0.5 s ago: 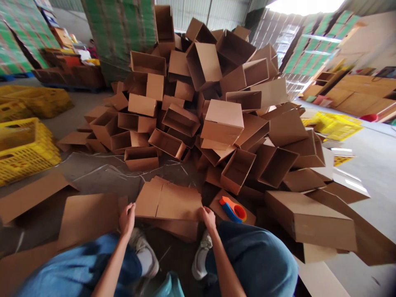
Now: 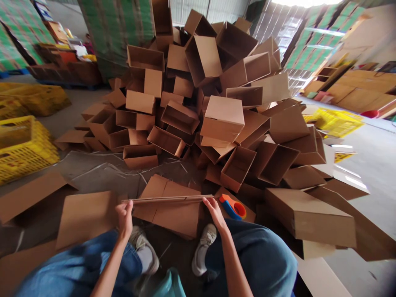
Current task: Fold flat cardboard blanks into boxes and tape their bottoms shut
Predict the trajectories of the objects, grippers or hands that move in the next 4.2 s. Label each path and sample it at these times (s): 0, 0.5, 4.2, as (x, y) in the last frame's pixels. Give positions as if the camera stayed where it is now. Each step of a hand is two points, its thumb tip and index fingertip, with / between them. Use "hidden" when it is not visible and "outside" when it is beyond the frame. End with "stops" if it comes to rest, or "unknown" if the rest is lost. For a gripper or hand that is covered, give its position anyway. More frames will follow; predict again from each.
brown cardboard box blank: (167, 200) (169, 205) (165, 215)
right hand: (205, 197)/(204, 198) (204, 200)/(206, 200) (191, 209)/(190, 197)

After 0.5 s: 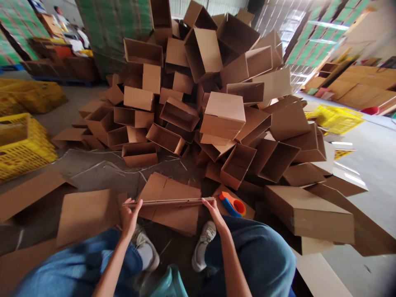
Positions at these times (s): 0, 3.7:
brown cardboard box blank: (168, 203) (165, 212)
left hand: (139, 200)/(132, 199) (151, 209)/(146, 203)
right hand: (203, 198)/(205, 198) (191, 207)/(190, 195)

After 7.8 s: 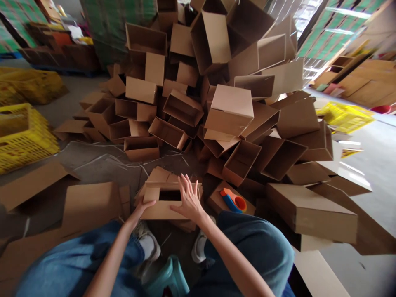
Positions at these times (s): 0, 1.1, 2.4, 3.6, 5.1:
right hand: (169, 203)/(178, 178) (170, 220)/(171, 188) (171, 210)/(169, 199) unknown

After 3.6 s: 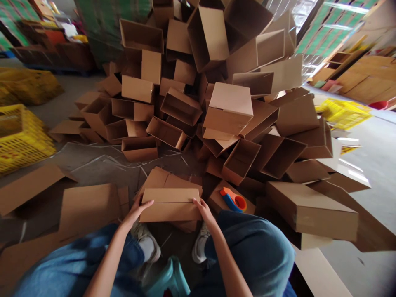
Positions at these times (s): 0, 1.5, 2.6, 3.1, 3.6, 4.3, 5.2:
left hand: (153, 200)/(150, 193) (154, 202)/(148, 193) (147, 182)/(150, 184) (150, 183)/(150, 189) (150, 183)/(151, 187) (154, 200)/(148, 192) (154, 198)/(147, 192)

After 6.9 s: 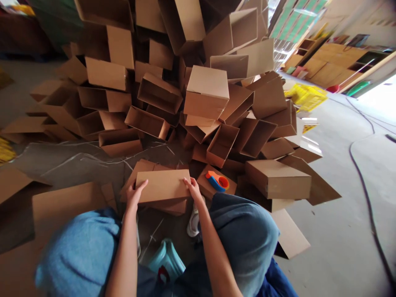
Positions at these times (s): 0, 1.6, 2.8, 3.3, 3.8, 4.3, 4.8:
blue and orange tape dispenser: (218, 181) (214, 181) (153, 176) (152, 181) (151, 182) (151, 182) (145, 181)
left hand: (146, 181)/(142, 179) (147, 181)/(143, 178) (148, 184)/(142, 180) (126, 179)/(134, 184) (132, 180)/(136, 188) (135, 182)/(133, 194) (131, 183)/(130, 191)
right hand: (185, 178)/(186, 179) (211, 185)/(214, 183) (160, 161)/(166, 169) (159, 167)/(166, 175) (159, 167)/(164, 176) (158, 168)/(162, 176) (146, 185)/(153, 177)

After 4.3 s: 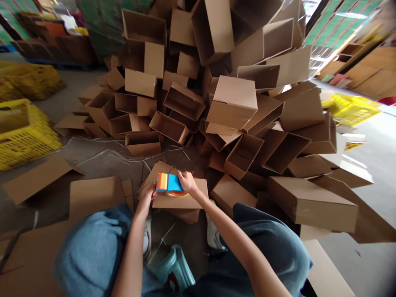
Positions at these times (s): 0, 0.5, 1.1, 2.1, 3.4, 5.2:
blue and orange tape dispenser: (171, 184) (166, 183) (167, 185) (182, 183) (185, 186) (184, 186)
left hand: (158, 182)/(153, 193) (153, 182)/(151, 190) (153, 183)/(154, 189) (141, 184)/(140, 191) (152, 189)/(144, 196) (152, 186)/(154, 190)
right hand: (178, 171)/(181, 180) (167, 186)/(172, 179) (170, 197)/(175, 182) (185, 193)/(189, 182) stops

